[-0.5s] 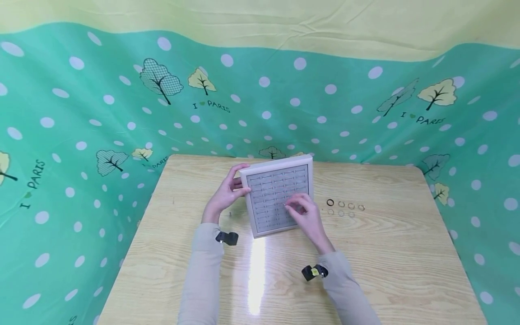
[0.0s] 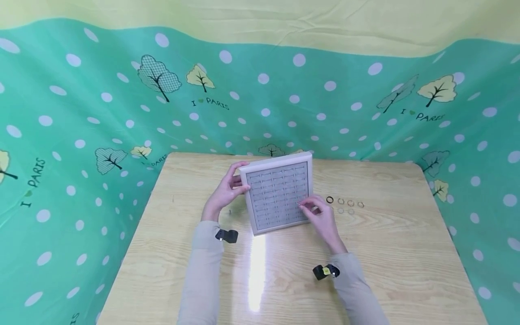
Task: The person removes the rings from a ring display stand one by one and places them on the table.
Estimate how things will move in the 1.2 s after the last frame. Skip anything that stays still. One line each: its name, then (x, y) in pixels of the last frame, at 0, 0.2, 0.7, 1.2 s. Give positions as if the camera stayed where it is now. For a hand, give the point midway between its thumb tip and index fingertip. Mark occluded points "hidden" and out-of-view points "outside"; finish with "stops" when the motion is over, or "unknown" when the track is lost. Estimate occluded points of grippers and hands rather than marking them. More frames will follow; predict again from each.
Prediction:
small thin metal ring: (300, 205) (308, 208) (324, 209) (345, 213)
right hand: (299, 207) (306, 209) (324, 212) (346, 216)

